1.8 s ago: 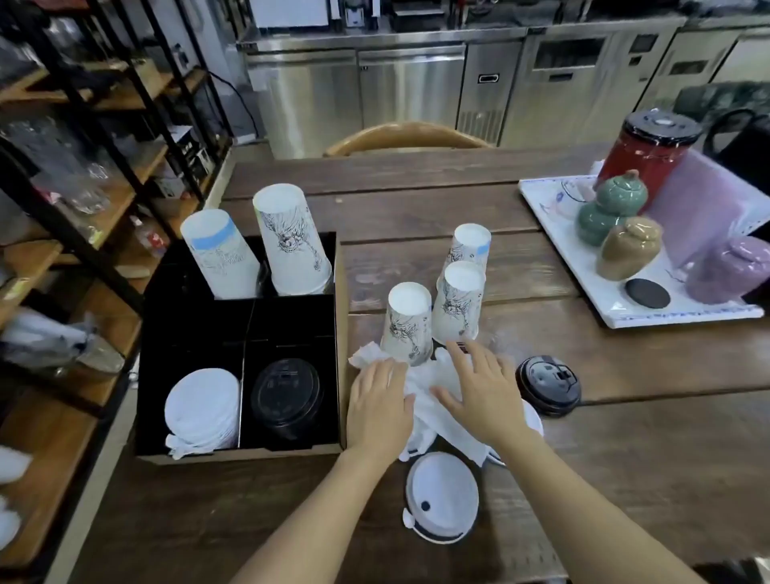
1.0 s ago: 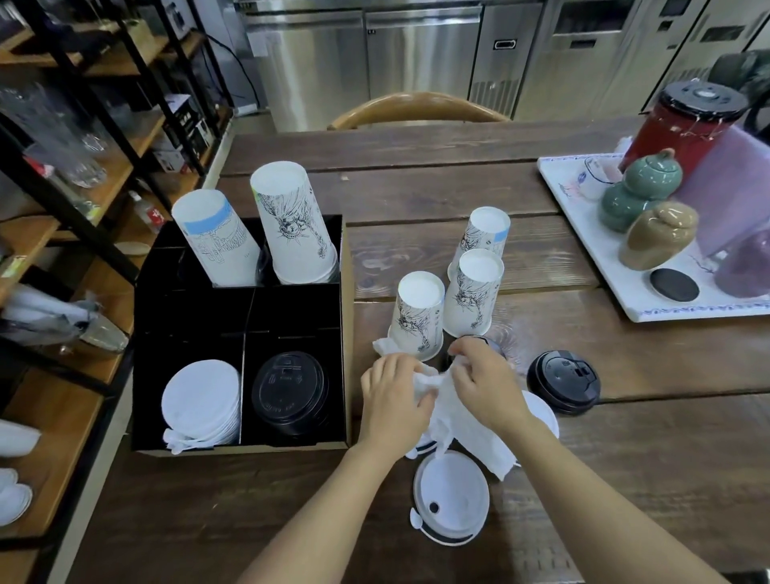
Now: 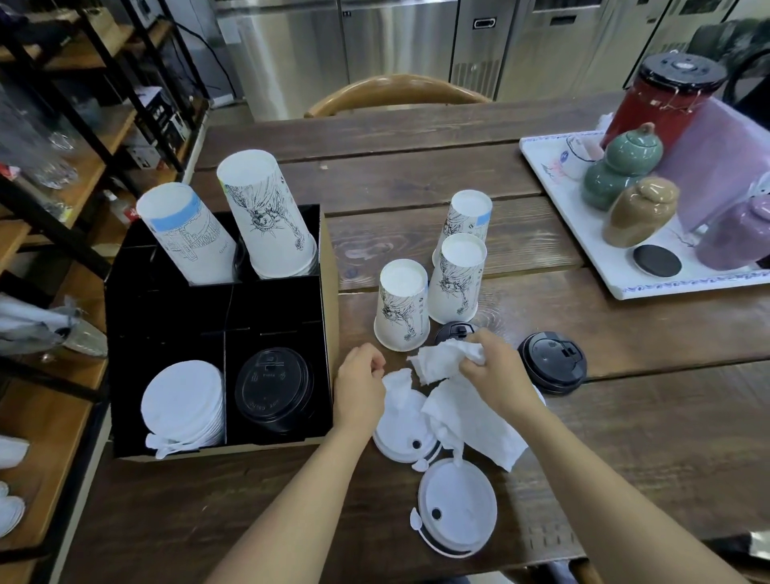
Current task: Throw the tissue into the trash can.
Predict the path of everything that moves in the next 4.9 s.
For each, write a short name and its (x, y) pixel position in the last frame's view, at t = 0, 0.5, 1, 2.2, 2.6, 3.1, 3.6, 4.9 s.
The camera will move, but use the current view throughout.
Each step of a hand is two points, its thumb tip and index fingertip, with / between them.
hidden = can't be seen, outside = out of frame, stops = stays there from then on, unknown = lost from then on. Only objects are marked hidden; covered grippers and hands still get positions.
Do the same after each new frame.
white tissue: (476, 421) (476, 421) (476, 421) (521, 420) (487, 371) (356, 439) outside hidden
crumpled white tissue: (445, 359) (467, 350) (507, 326) (474, 351) (503, 327) (442, 358) outside outside
left hand: (372, 371)/(382, 369) (410, 374)/(388, 377) (437, 329)/(427, 341) (494, 412)/(483, 378) (457, 373)/(447, 378) (334, 399)/(336, 395) outside outside
right hand: (467, 357)/(469, 356) (490, 334)/(480, 324) (536, 329)/(542, 339) (479, 345)/(496, 346) (501, 327)/(521, 325) (430, 369)/(409, 333) outside outside

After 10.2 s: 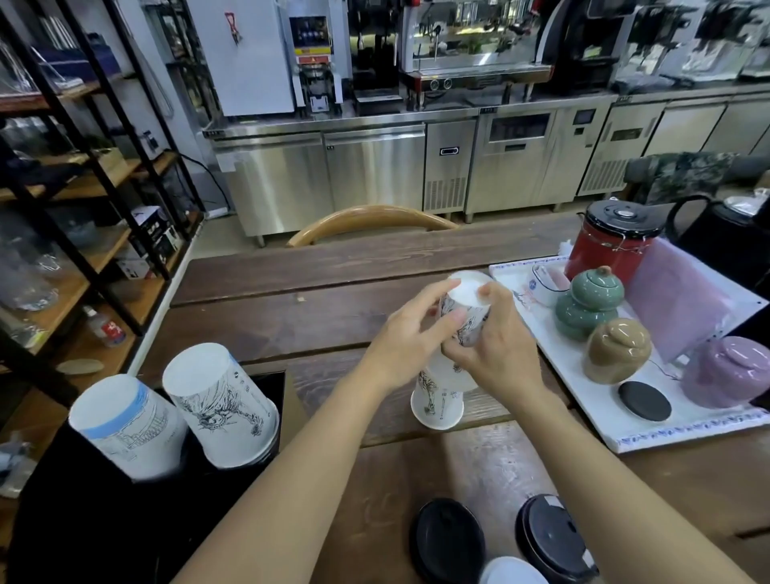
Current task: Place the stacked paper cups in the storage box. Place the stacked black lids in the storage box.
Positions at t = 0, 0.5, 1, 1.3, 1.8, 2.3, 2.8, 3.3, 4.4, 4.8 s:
white printed paper cup: (461, 323) (447, 378) (439, 362) (416, 300) (176, 279) (204, 372) (222, 378) (222, 399) stops
white printed paper cup: (455, 349) (444, 393) (437, 379) (409, 326) (135, 321) (180, 410) (202, 414) hidden hidden hidden
white printed paper cup: (438, 395) (438, 395) (435, 393) (402, 349) (89, 369) (163, 440) (192, 442) hidden hidden hidden
black cup lid: (448, 541) (448, 541) (448, 541) (448, 541) (448, 541) (448, 541) (448, 541) (448, 541) (502, 506) (596, 510)
left hand: (467, 308)/(468, 279) (455, 375)/(444, 359) (443, 371)/(433, 343) (426, 319)/(416, 263) (27, 227)/(95, 193) (157, 373)/(183, 359) (201, 384)/(191, 367) (371, 480)/(343, 413) (484, 500)/(460, 480) (528, 486)/(531, 466)
right hand: (442, 336)/(480, 291) (430, 402)/(457, 362) (417, 384)/(455, 315) (379, 336)/(434, 245) (146, 325)/(123, 163) (181, 418)/(187, 346) (208, 436)/(203, 345) (386, 489)/(418, 408) (523, 498)/(529, 478) (611, 526)/(596, 517)

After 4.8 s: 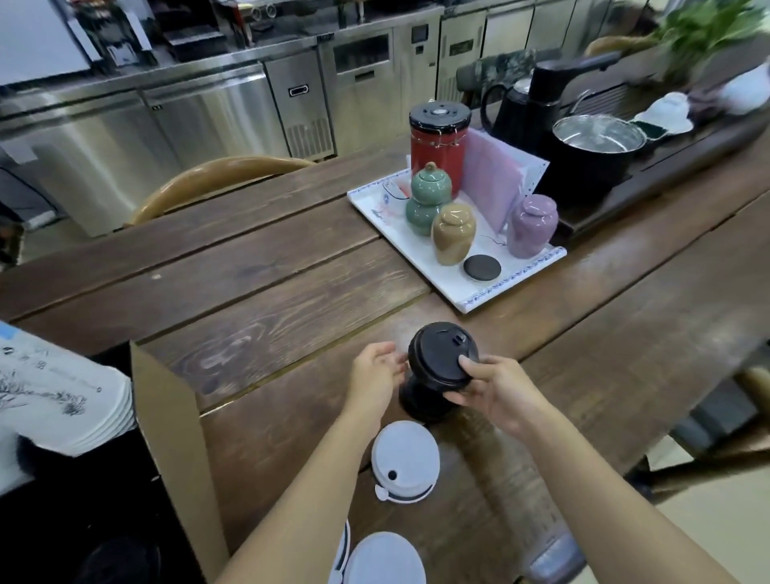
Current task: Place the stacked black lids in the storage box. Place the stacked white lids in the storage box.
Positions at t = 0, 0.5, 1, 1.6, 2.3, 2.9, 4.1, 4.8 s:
black cup lid: (443, 355) (487, 364) (481, 355) (425, 371) (413, 378) (284, 370) outside outside
black cup lid: (425, 399) (438, 391) (426, 381) (420, 393) (413, 390) (283, 385) outside hidden
left hand: (393, 359)/(395, 344) (430, 420)/(441, 358) (441, 403)/(405, 344) (396, 365)/(397, 367) (409, 388)/(393, 373) (267, 368)/(257, 363) outside (278, 555)/(266, 524)
right hand: (452, 361)/(447, 361) (495, 376)/(496, 374) (488, 364)/(483, 362) (435, 370)/(431, 361) (425, 376)/(418, 355) (300, 362)/(299, 338) (110, 560)/(128, 551) (271, 497)/(286, 469)

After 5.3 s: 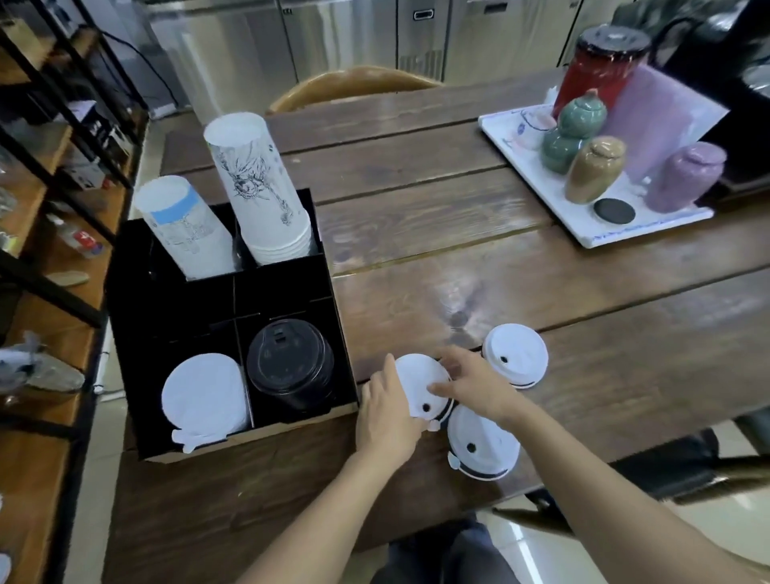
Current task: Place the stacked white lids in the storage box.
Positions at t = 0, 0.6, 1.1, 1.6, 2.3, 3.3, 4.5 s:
white cup lid: (420, 388) (499, 328) (530, 343) (521, 342) (494, 346) (495, 345) (475, 335)
white cup lid: (515, 355) (515, 355) (515, 355) (515, 355) (491, 362) (488, 355) (467, 340)
left hand: (431, 414)/(386, 350) (492, 356)/(471, 317) (517, 350)/(510, 325) (474, 358)/(460, 330) (502, 382)/(461, 327) (503, 365)/(462, 327) (443, 315)/(479, 311)
right hand: (426, 384)/(426, 353) (513, 335)/(523, 303) (545, 342)/(562, 348) (536, 338)/(543, 347) (510, 347)/(517, 361) (495, 320)/(503, 328) (471, 377)/(462, 294)

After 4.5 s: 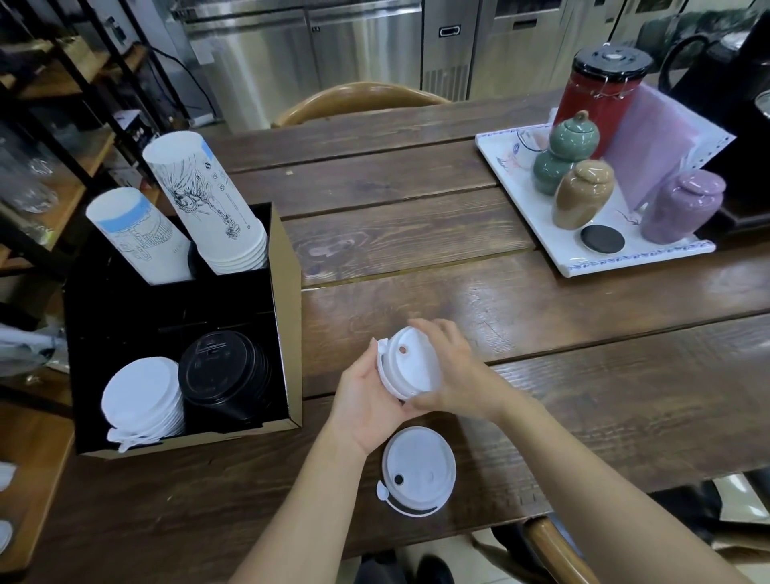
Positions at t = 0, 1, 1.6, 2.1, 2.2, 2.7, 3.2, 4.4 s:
white cup lid: (413, 361) (469, 372) (486, 396) (420, 414) (417, 414) (425, 419) (418, 419) (395, 406)
white cup lid: (402, 366) (464, 391) (486, 419) (420, 436) (416, 433) (425, 444) (416, 442) (381, 434)
white cup lid: (419, 470) (422, 454) (426, 426) (412, 432) (409, 431) (427, 440) (411, 426) (381, 407)
left hand: (382, 338)/(419, 337) (459, 485)/(395, 413) (442, 452)/(390, 379) (381, 401)/(378, 407) (393, 402)/(394, 409) (423, 432)/(402, 408) (400, 397)/(414, 387) (358, 387)/(384, 375)
right hand: (403, 405)/(408, 317) (442, 407)/(470, 337) (458, 430)/(484, 359) (398, 448)/(436, 385) (392, 450)/(433, 385) (407, 443)/(409, 384) (407, 405)/(411, 376) (397, 380)/(397, 370)

